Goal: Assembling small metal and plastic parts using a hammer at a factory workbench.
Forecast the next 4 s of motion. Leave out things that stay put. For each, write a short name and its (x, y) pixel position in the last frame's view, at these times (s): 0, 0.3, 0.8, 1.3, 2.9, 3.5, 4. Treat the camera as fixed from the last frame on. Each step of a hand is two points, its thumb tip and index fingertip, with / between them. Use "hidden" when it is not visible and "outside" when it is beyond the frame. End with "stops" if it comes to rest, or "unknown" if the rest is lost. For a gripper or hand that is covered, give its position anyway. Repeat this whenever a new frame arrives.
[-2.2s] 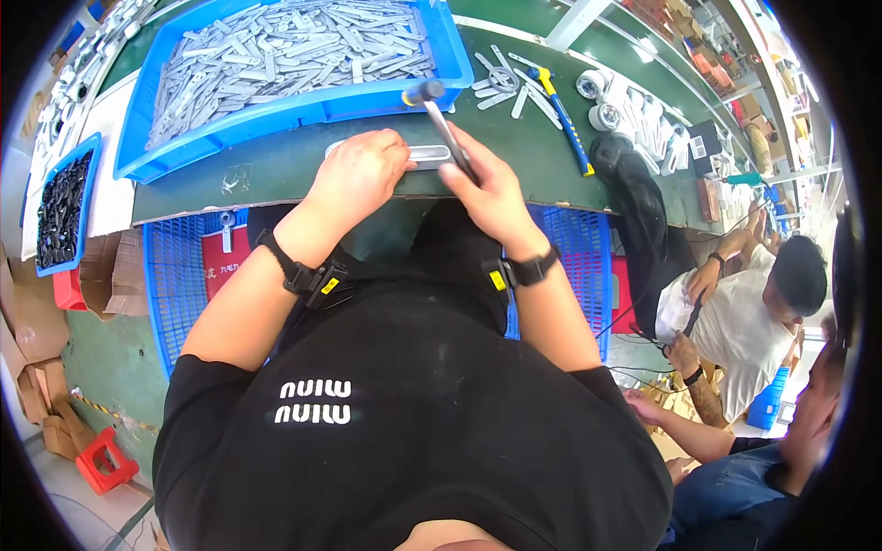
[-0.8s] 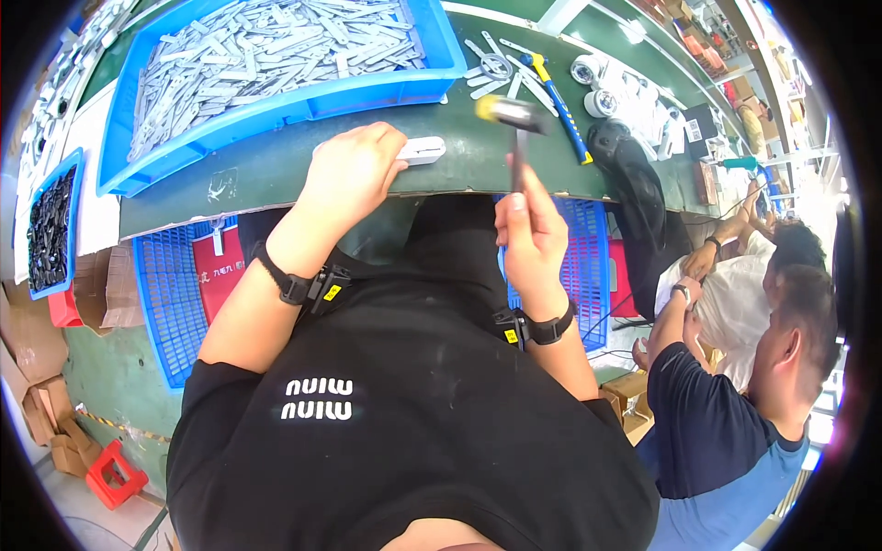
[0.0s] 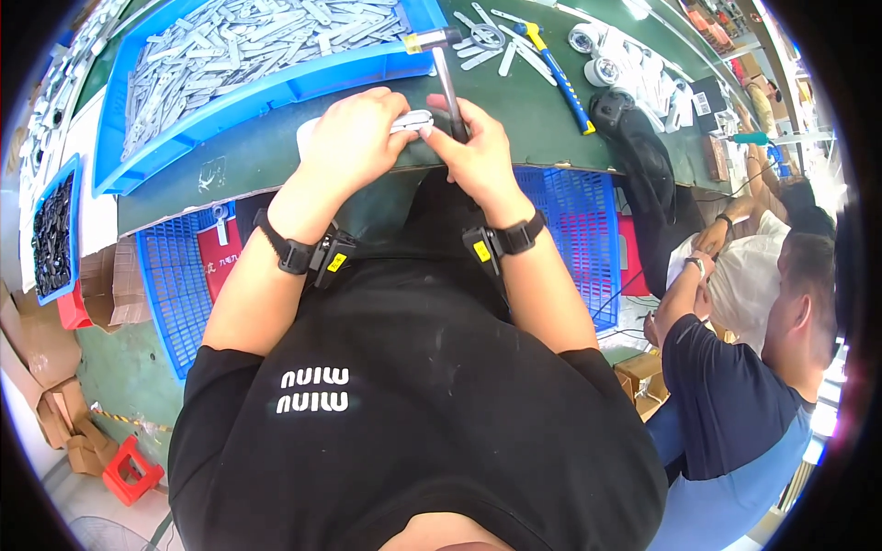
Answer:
small mallet with yellow and black head: (449, 94) (433, 102) (438, 98) (486, 140) (579, 136) (517, 127) (493, 137)
white handheld fan: (369, 131) (366, 133) (367, 136) (435, 119) (457, 115) stops
flat grey cover strip: (404, 123) (404, 126) (411, 128) (430, 143) (434, 123) (439, 121) (432, 124)
left hand: (410, 133)/(398, 116) (409, 135)/(400, 120) (406, 136)/(401, 122) (411, 156)/(440, 146) (436, 131)/(432, 111) (438, 131)/(430, 122) (437, 132)/(424, 117)
right hand: (424, 133)/(430, 109) (420, 135)/(417, 116) (423, 134)/(422, 122) (475, 171)/(470, 156) (546, 179)/(557, 126) (524, 170)/(526, 127) (514, 179)/(509, 132)

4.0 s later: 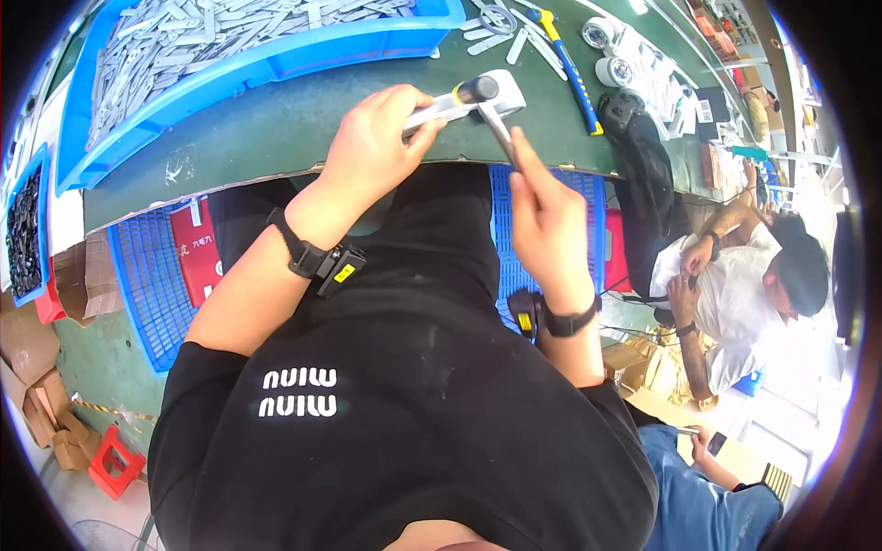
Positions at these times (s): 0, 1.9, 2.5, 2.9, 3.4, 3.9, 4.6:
small mallet with yellow and black head: (500, 132) (521, 138) (518, 136) (501, 124) (495, 112) (554, 105) (536, 98)
white handheld fan: (460, 103) (453, 109) (459, 105) (444, 96) (430, 95) (430, 83) (425, 109)
flat grey cover strip: (431, 112) (433, 113) (437, 112) (420, 103) (404, 101) (391, 115) (382, 127)
left hand: (437, 121)/(424, 103) (422, 133)/(408, 82) (427, 131)/(418, 112) (400, 116)/(395, 101) (398, 114)/(396, 90) (353, 116)/(365, 88) (375, 140)/(363, 105)
right hand: (518, 180)/(519, 129) (506, 180)/(510, 129) (533, 175)/(537, 134) (499, 165)/(512, 120) (497, 150)/(498, 115) (594, 106)/(550, 93) (515, 122)/(508, 82)

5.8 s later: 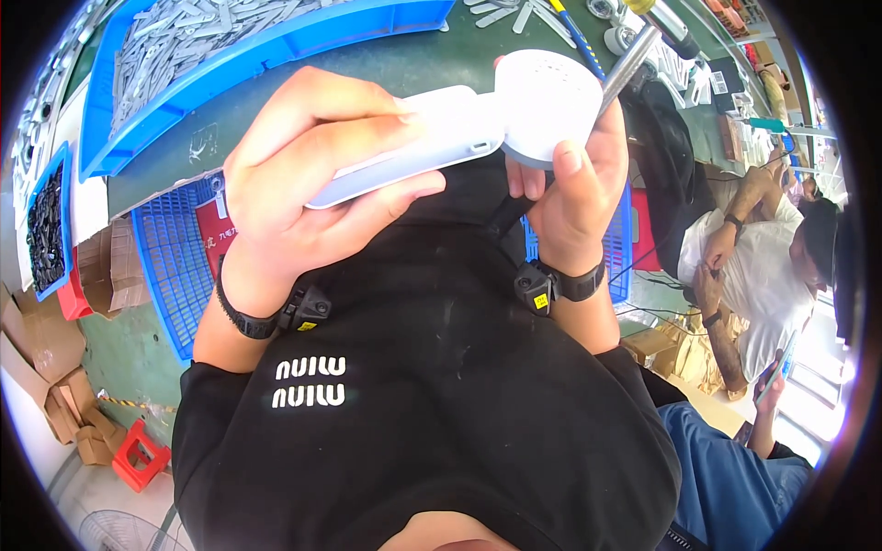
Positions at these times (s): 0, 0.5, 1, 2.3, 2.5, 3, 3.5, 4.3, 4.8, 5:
small mallet with yellow and black head: (611, 91) (583, 87) (552, 98) (528, 68) (529, 67) (531, 67) (526, 78) (534, 127) (531, 140) (519, 141)
white handheld fan: (458, 129) (444, 116) (441, 118) (468, 83) (468, 82) (463, 83) (461, 85) (483, 78) (479, 86) (479, 84)
flat grey cover strip: (404, 168) (396, 140) (401, 127) hidden hidden hidden hidden hidden hidden hidden
left hand: (425, 180)/(407, 122) (410, 156)/(382, 103) (417, 141)/(379, 101) (438, 78)/(440, 68) (436, 76)/(438, 66) (432, 87)/(442, 70) (433, 91)/(440, 77) (451, 99)/(474, 60) (459, 116)/(474, 65) (460, 124)/(474, 64)
right hand: (545, 138)/(559, 69) (527, 119)/(538, 73) (508, 127)/(517, 85) (497, 75)/(506, 83) (498, 76)/(505, 82) (500, 80)/(505, 84) (489, 88)/(503, 90) (535, 163)/(540, 114) (536, 180)/(539, 128) (527, 181)/(528, 135)

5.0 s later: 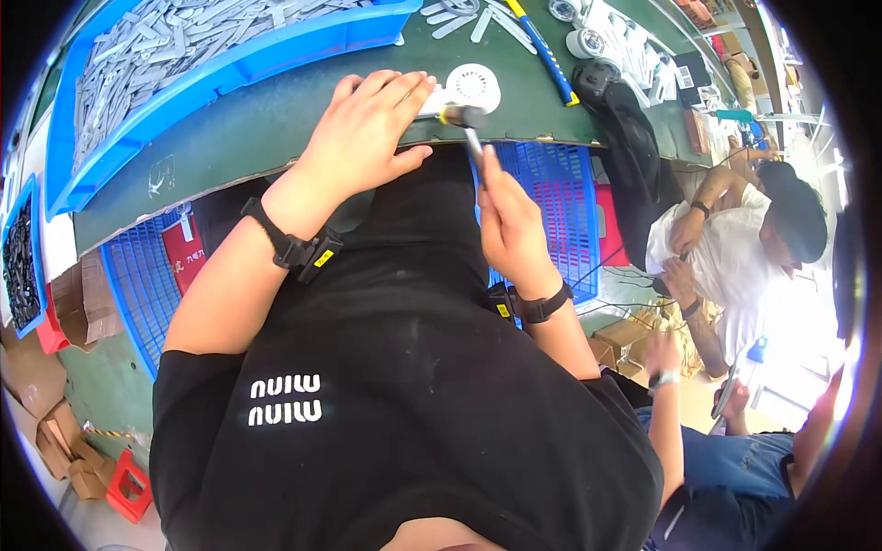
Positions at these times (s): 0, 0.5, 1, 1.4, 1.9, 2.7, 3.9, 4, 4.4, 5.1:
small mallet with yellow and black head: (478, 156) (471, 160) (478, 153) (469, 154) (467, 158) (499, 150) (496, 73) (497, 76) (501, 74) (513, 78)
white handheld fan: (436, 99) (435, 97) (437, 97) (433, 98) (433, 96) (432, 91) (427, 81) (429, 82) (420, 93) (436, 92)
flat grey cover strip: hidden hidden hidden hidden hidden hidden (412, 93) (408, 101) (290, 142) (227, 120)
left hand: (417, 141)/(430, 78) (415, 144)/(431, 79) (417, 142)/(428, 77) (415, 141)/(429, 78) (414, 140)/(427, 76) (417, 138)/(423, 71) (418, 100)/(421, 81) (417, 104)/(419, 89) (296, 157)/(312, 140) (215, 136)/(207, 133)
right hand: (487, 196)/(487, 150) (484, 197)/(485, 148) (481, 196)/(484, 146) (481, 197)/(481, 146) (483, 201)/(478, 152) (498, 192)/(499, 143) (450, 79)/(464, 58) (450, 78)/(464, 58) (455, 89)/(469, 66) (470, 94)/(482, 65)

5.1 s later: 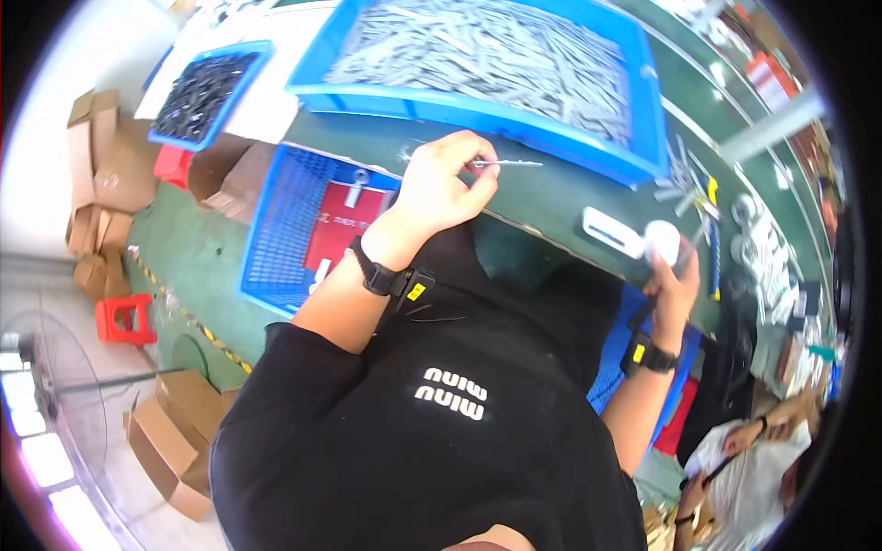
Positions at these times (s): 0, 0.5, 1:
small mallet with yellow and black head: (685, 256) (676, 238) (678, 250)
white handheld fan: (631, 237) (615, 228) (621, 236)
left hand: (488, 166)/(485, 159) (249, 78)/(237, 75) (558, 210)/(559, 205)

